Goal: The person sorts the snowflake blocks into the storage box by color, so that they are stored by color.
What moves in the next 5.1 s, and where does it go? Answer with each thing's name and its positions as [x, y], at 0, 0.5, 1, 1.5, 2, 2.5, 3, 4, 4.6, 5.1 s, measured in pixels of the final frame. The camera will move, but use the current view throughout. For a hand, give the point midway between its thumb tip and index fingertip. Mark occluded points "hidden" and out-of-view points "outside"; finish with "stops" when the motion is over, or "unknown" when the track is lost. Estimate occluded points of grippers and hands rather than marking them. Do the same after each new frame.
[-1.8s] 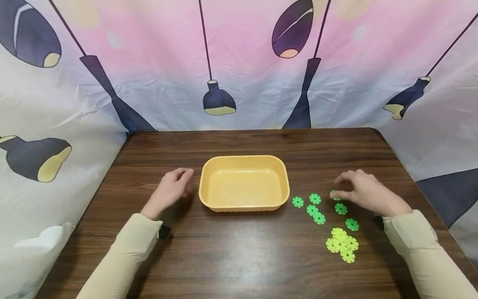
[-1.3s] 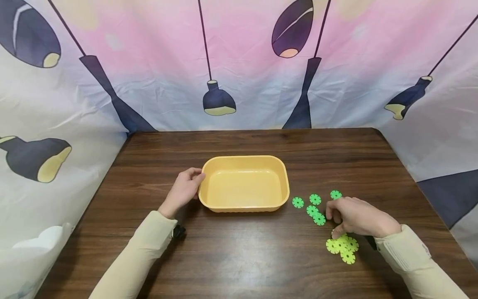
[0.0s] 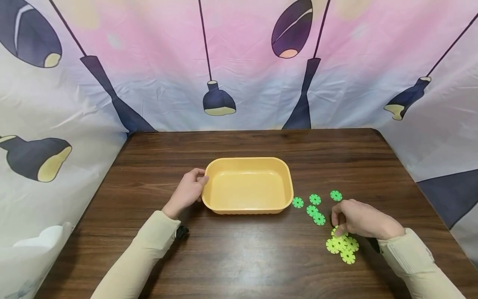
yellow snowflake block: [337, 233] [331, 216] [321, 191] [306, 175] [278, 166] [248, 163] [229, 181] [227, 184] stops
right hand: [332, 232] [325, 215] [317, 191] [304, 174] [275, 165] [244, 162] [222, 180] [222, 182] [222, 183] [237, 174]

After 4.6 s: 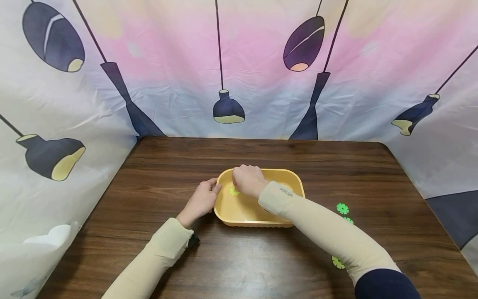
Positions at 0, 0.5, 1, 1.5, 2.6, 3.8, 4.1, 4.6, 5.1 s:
yellow snowflake block: [347, 257] [347, 257] [347, 257] [347, 257] [344, 252] [340, 247] [339, 247] [331, 231] [321, 206]
right hand: [229, 189] [245, 181] [303, 178] [333, 234] [340, 251] [335, 248] [334, 247] [327, 231] [319, 207]

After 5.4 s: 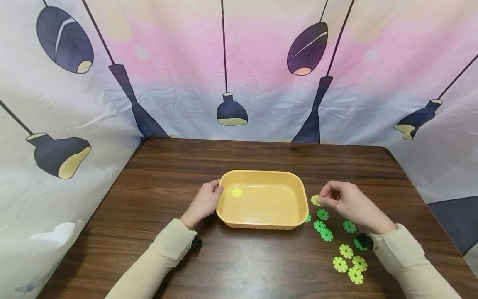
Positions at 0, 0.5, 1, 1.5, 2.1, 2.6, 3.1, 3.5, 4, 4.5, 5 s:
yellow snowflake block: [316, 200] [299, 190] [276, 178] [256, 179] [248, 191] stops
right hand: [314, 201] [296, 191] [273, 179] [251, 180] [241, 191] [243, 192] [248, 188] [247, 186] [272, 177] [319, 184] [334, 213]

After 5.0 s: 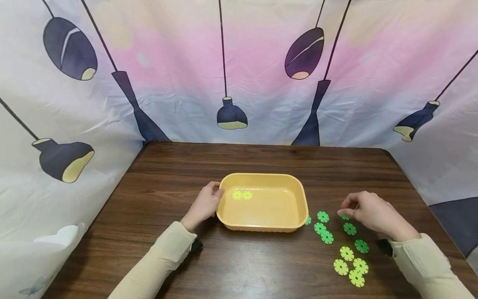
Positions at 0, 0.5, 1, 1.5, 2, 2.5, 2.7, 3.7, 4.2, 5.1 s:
yellow snowflake block: [347, 253] [347, 253] [346, 254] [344, 253] [343, 253] [341, 249] [339, 239] [302, 189] [280, 184] [266, 184]
right hand: [334, 214] [339, 252] [344, 259] [340, 256] [340, 256] [337, 247] [333, 239] [299, 189] [276, 184] [261, 184]

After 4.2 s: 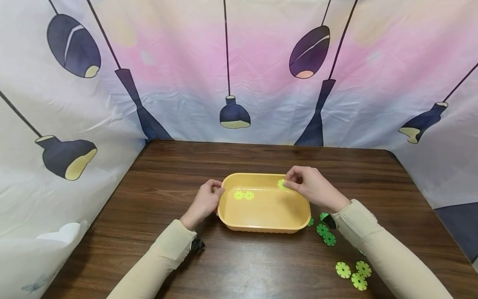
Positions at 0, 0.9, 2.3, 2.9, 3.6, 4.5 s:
yellow snowflake block: [283, 184] [268, 185] [259, 195] stops
right hand: [279, 184] [263, 184] [261, 189] [257, 186] [285, 180] [327, 236]

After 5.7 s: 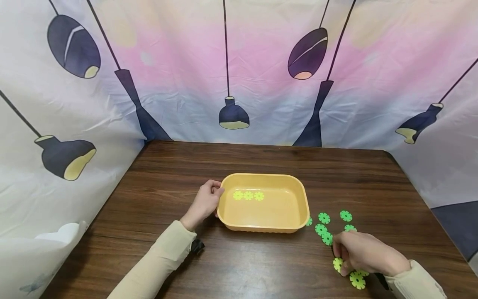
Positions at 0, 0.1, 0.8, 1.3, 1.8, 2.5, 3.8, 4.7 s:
yellow snowflake block: [339, 265] [339, 264] [335, 259] [335, 234] [324, 206] [290, 190] [271, 194] [269, 196]
right hand: [337, 268] [336, 268] [331, 260] [331, 237] [320, 208] [286, 190] [271, 199] [268, 206]

